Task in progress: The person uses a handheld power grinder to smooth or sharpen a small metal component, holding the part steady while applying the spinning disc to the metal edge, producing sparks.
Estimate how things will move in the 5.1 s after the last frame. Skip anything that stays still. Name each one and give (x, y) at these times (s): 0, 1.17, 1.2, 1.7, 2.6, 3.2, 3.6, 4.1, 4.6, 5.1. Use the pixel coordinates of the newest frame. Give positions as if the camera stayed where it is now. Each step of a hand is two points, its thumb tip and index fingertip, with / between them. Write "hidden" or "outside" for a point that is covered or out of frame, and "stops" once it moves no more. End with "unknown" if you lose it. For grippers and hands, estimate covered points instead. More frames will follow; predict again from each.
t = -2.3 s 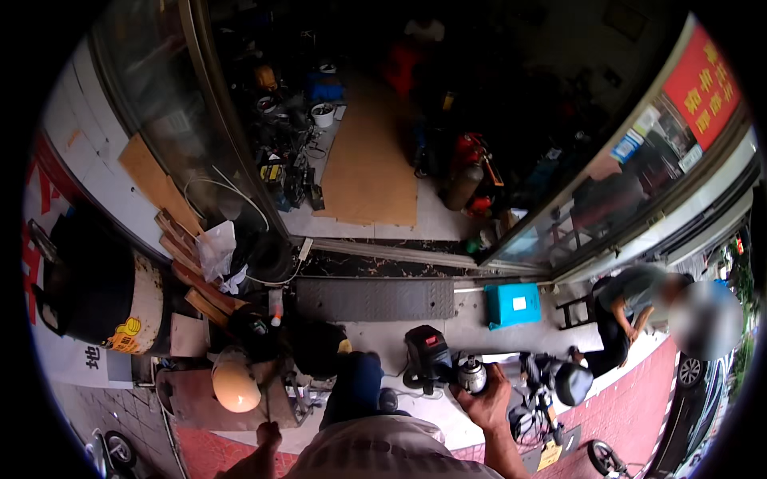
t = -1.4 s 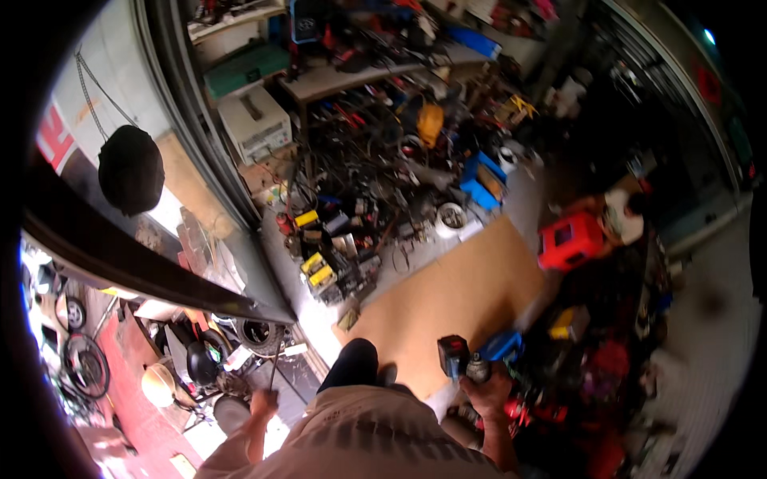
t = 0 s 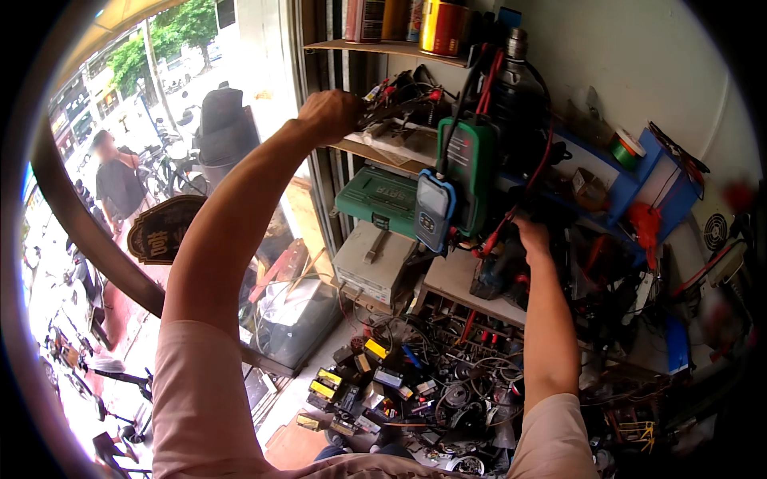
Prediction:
long thin metal rod tool: (360, 108) (325, 161) (315, 207) (336, 358) (451, 376) (426, 394) (388, 406) (447, 348) hidden hidden
left hand: (358, 113)/(351, 116) (333, 191)/(340, 197) (329, 212)/(340, 218) (370, 383)/(371, 386) (296, 448)/(298, 450) (368, 408)/(369, 411) (390, 405)/(390, 402) (258, 463)/(258, 467) (264, 452)/(267, 454) (250, 425)/(255, 429)
right hand: (511, 215)/(519, 216) (525, 207)/(535, 218) (528, 206)/(539, 218) (368, 417)/(370, 406) (458, 371)/(454, 372) (434, 374)/(428, 377) (385, 414)/(382, 415) (440, 346)/(444, 346) (406, 467)/(407, 475) (413, 446)/(410, 455)

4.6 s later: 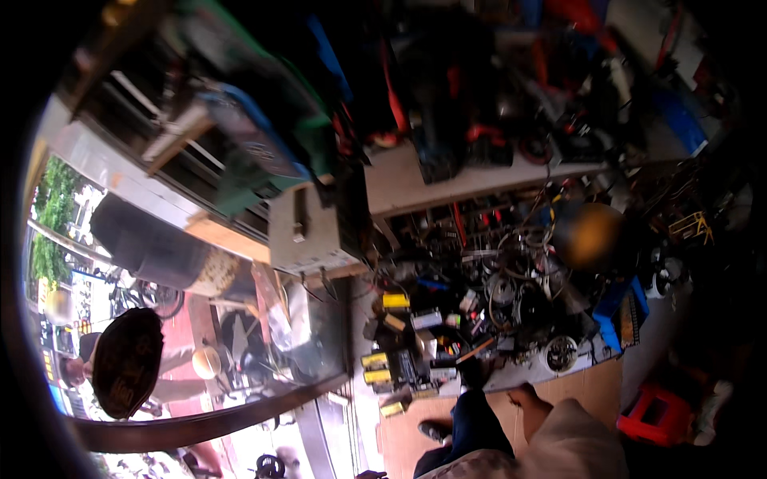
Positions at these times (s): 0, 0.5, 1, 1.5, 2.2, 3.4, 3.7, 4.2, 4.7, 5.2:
red cordless angle grinder: (483, 122) (483, 122) (483, 122) (483, 122) (505, 105) (414, 429) (312, 460) (187, 430) (158, 420) (150, 404)
left hand: (374, 471)/(378, 471) (344, 457)/(351, 456) (355, 459)/(364, 460) outside outside outside/(235, 474) outside outside/(234, 478) (170, 433)/(175, 431) (141, 381)/(147, 378)
right hand: (505, 392)/(511, 400) (496, 372)/(500, 382) (519, 338)/(520, 351) (482, 111)/(489, 113) (483, 79)/(481, 80) (452, 397)/(460, 392) (361, 437)/(370, 440) (218, 412)/(222, 410) (177, 406)/(182, 409) (173, 399)/(178, 400)

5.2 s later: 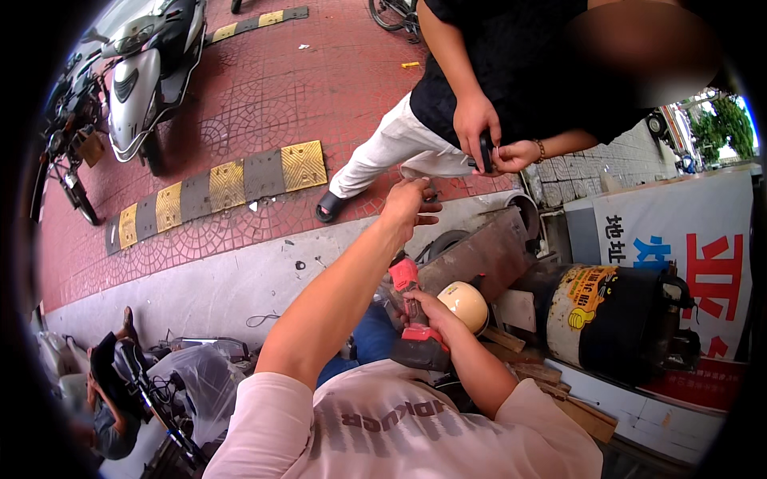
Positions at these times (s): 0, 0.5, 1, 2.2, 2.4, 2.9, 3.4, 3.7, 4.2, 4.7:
red cordless angle grinder: (411, 299) (448, 318) (437, 307) (338, 364) (329, 355) (303, 275) (332, 291) (338, 298) stops
small black lever part with metal shaft: (326, 166) (326, 166) (392, 152) hidden hidden (292, 310) (282, 307) (273, 309) (325, 315) (325, 318)
left hand: (427, 178)/(426, 182) (450, 148)/(468, 160) (386, 144)/(400, 144) (369, 390)/(376, 386) (341, 379)/(348, 373) (282, 309)/(288, 304) (273, 322)/(282, 315) (271, 330)/(278, 319) (314, 323)/(325, 317) (312, 325)/(318, 321)
right hand: (405, 294)/(400, 299) (443, 316)/(438, 321) (432, 307)/(430, 314) (344, 364)/(335, 373) (331, 356)/(322, 364) (302, 297)/(296, 288) (330, 301)/(325, 297) (338, 309)/(332, 304) stops

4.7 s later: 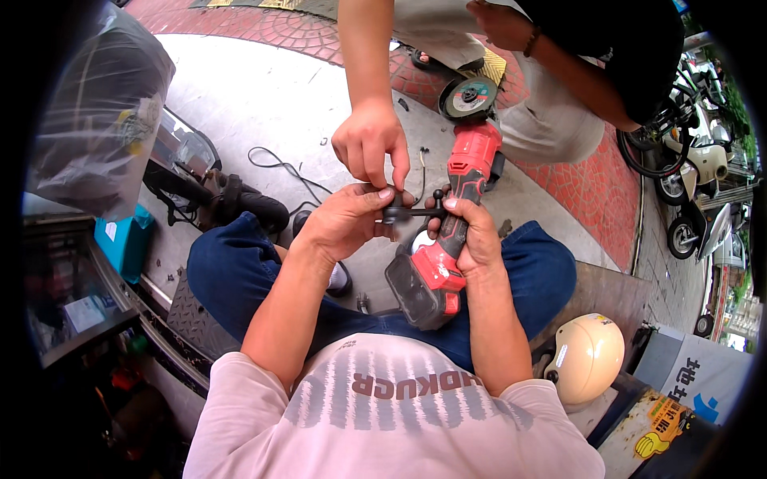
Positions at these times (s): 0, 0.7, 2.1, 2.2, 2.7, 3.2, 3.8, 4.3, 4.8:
red cordless angle grinder: (463, 192) (463, 194) (457, 195) (457, 196) (457, 196) (456, 198) (453, 199) stops
small black lever part with metal shaft: (403, 212) (405, 220) (421, 212) stops
left hand: (388, 189)/(400, 195) (399, 193)/(410, 193) (404, 212)/(426, 201) (405, 210)/(426, 198) (405, 211)/(424, 200) (408, 206)/(428, 197) (411, 200)/(429, 198) (411, 189)/(425, 203) (428, 213)/(440, 217)
right hand: (450, 200)/(446, 195) (449, 201)/(445, 193) (448, 200)/(437, 202) (447, 199)/(437, 200) (447, 198)/(435, 201) (445, 199)/(433, 199) stops

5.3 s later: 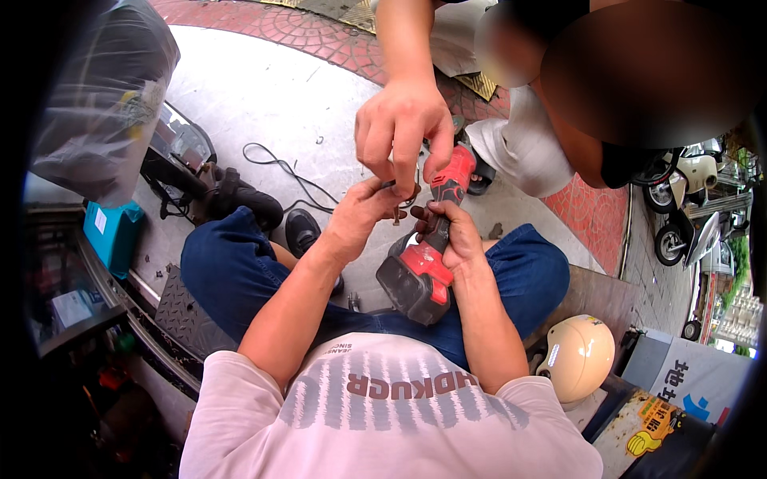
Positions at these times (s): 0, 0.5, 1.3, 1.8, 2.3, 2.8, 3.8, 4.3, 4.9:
red cordless angle grinder: (445, 201) (442, 193) (426, 197) (435, 199) (438, 196) (434, 197) (444, 213) (410, 215) (392, 222)
small black lever part with metal shaft: (399, 195) (355, 162) (367, 200) (372, 204) (376, 203) (379, 207) (335, 149) (328, 115) (324, 109)
left hand: (399, 184)/(412, 188) (343, 117)/(363, 125) (378, 187)/(386, 198) (388, 191)/(403, 188) (398, 193)/(408, 200) (393, 198)/(389, 209) (328, 132)/(348, 139) (317, 105)/(336, 104) (316, 95)/(330, 94)
right hand: (434, 203)/(426, 206) (430, 201)/(426, 203) (412, 210)/(410, 199) (419, 208)/(417, 199) (419, 206)/(413, 197) (415, 210)/(412, 200) (436, 210)/(430, 221) (400, 239)/(402, 230) (385, 252)/(391, 237)

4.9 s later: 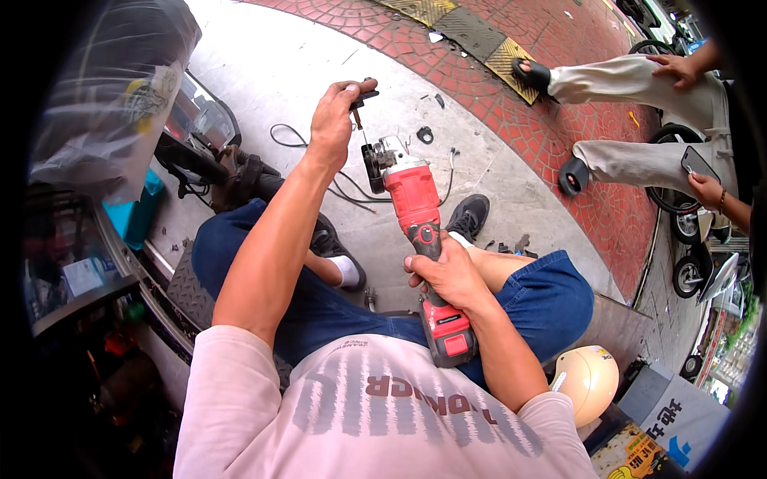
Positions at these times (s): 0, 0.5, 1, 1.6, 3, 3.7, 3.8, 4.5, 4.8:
red cordless angle grinder: (421, 230) (425, 229) (425, 230) (424, 230) (602, 285) (621, 382) (624, 373) (563, 470) outside
small black lever part with metal shaft: (358, 101) (360, 101) (364, 104) (362, 104) (498, 94) (516, 131) (513, 132) (578, 272) (553, 353)
left hand: (351, 85)/(366, 84) (352, 86)/(367, 83) (358, 88)/(371, 87) (353, 87)/(371, 86) (478, 82)/(490, 83) (512, 128)/(527, 130) (509, 128)/(524, 130) (591, 269)/(584, 278) (556, 365)/(547, 363)
right hand: (409, 261)/(417, 244) (412, 260)/(421, 245) (412, 260)/(421, 243) (412, 259)/(421, 245) (584, 319)/(575, 276) (605, 390)/(611, 368) (610, 382)/(615, 361) (552, 468)/(563, 452) outside

